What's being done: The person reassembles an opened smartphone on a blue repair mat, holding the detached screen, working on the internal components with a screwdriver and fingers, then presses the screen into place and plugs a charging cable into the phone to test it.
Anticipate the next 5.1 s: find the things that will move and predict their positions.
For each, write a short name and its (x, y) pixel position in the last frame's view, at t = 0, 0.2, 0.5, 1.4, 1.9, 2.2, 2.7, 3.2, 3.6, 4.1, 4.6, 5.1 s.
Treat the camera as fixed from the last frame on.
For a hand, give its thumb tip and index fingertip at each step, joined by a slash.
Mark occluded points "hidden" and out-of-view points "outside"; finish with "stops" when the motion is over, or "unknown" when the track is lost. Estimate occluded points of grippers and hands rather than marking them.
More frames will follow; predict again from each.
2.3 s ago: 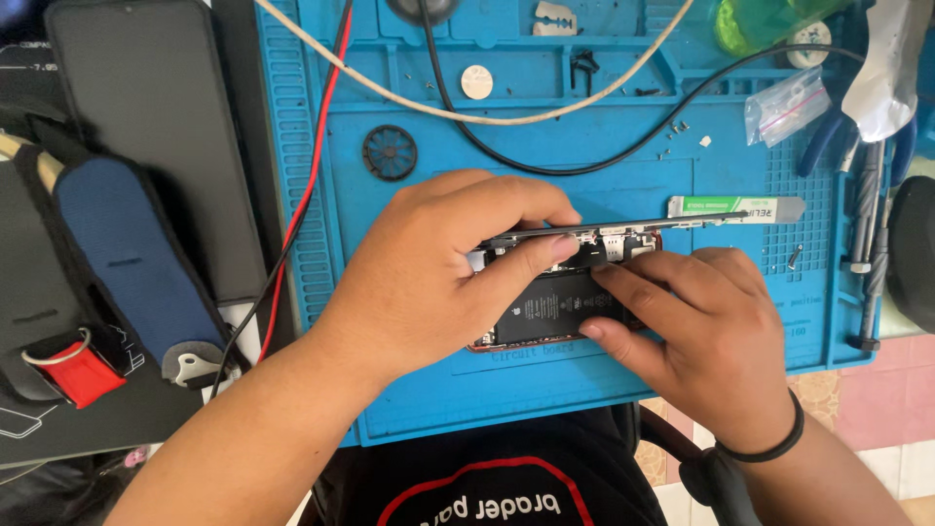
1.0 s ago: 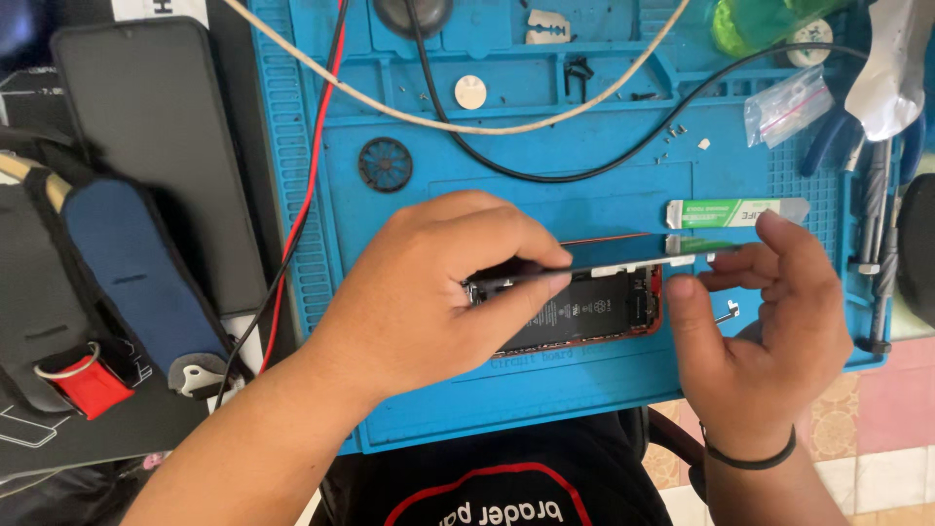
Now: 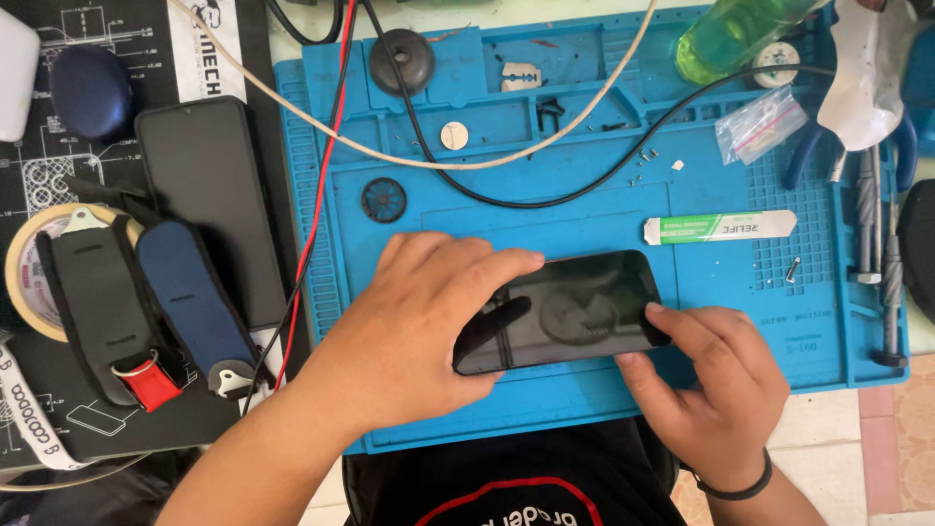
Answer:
red smartphone with black screen: (560, 311) (557, 314) (556, 316) (561, 324) (565, 326) (568, 328) (567, 328) (565, 329) (561, 331) stops
left hand: (492, 376)/(531, 263) (494, 378)/(529, 269) (492, 383)/(528, 276) (495, 389)/(546, 281) (518, 382)/(554, 277) (508, 385)/(554, 271) (513, 376)/(554, 276) (514, 377)/(551, 279) (504, 387)/(545, 282) (527, 397)/(540, 283) (524, 398)/(540, 286) (514, 395)/(541, 289)
right hand: (624, 346)/(659, 309) (618, 351)/(651, 315) (605, 368)/(649, 319) (614, 378)/(674, 334) (624, 380)/(685, 336) (629, 381)/(691, 336) (631, 380)/(691, 337) (626, 379)/(687, 337) (618, 382)/(678, 339) stops

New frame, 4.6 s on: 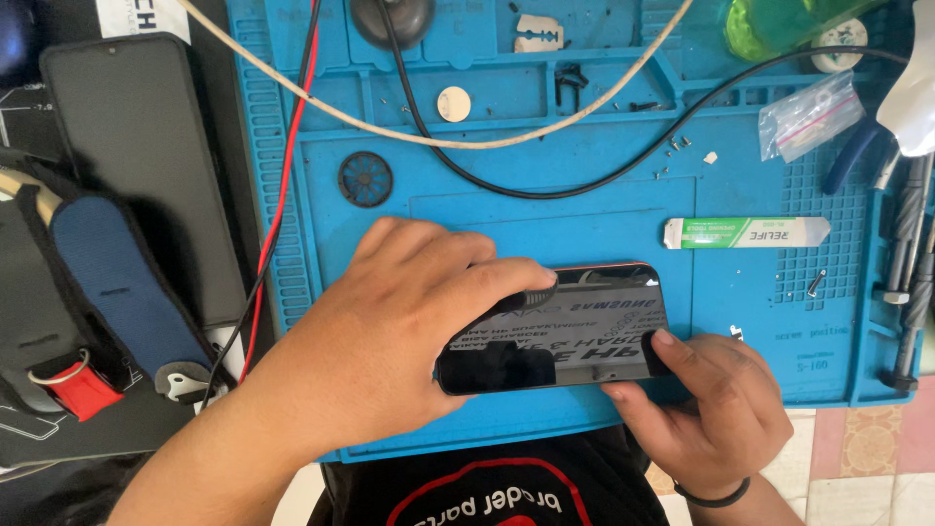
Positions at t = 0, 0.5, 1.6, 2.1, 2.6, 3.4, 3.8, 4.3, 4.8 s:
red smartphone with black screen: (552, 330) (553, 330) (553, 333) (550, 331) (506, 324) (492, 308) (492, 308) (492, 308) (509, 313)
white charging cable: hidden hidden hidden hidden hidden outside (893, 329) (915, 453) (830, 360)
left hand: (513, 397)/(539, 281) (502, 393)/(540, 285) (493, 395)/(534, 296) (494, 397)/(526, 302) (426, 400)/(460, 274) (370, 340)/(386, 222) (389, 349)/(415, 220) (399, 354)/(425, 238) (436, 361)/(463, 248)
right hand: (601, 376)/(666, 339) (602, 379)/(668, 341) (604, 378)/(667, 341) (598, 380)/(663, 343) (543, 374)/(598, 332) (918, 351)/(926, 351) (824, 342)/(805, 340) (883, 491)/(883, 474) (759, 388)/(791, 371)

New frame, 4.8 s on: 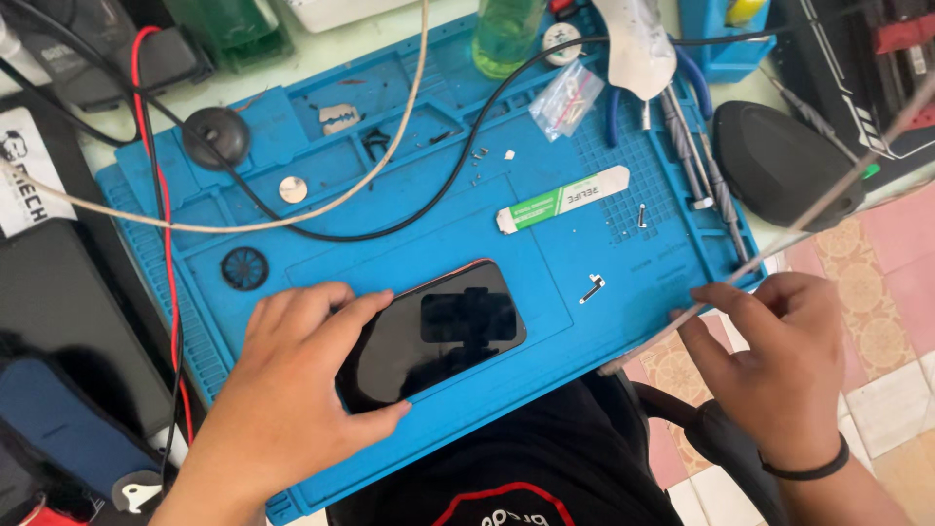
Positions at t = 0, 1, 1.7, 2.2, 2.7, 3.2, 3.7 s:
red smartphone with black screen: (430, 336) (439, 328) (431, 355) (434, 362) (441, 366) (454, 365) (443, 348)
white charging cable: (738, 273) (764, 286) (670, 279) (667, 292) (664, 296) (666, 292) (700, 253)
left hand: (399, 406)/(384, 297) (454, 392)/(436, 274) (416, 404)/(416, 289) (414, 416)/(413, 317) (424, 417)/(423, 324) (440, 419)/(432, 332) (443, 398)/(440, 309)
right hand: (698, 322)/(711, 295) (659, 368)/(644, 333) (541, 345)/(543, 320) (538, 356)/(542, 329) (539, 360)/(540, 333) (540, 357)/(542, 332) (622, 308)/(634, 280)

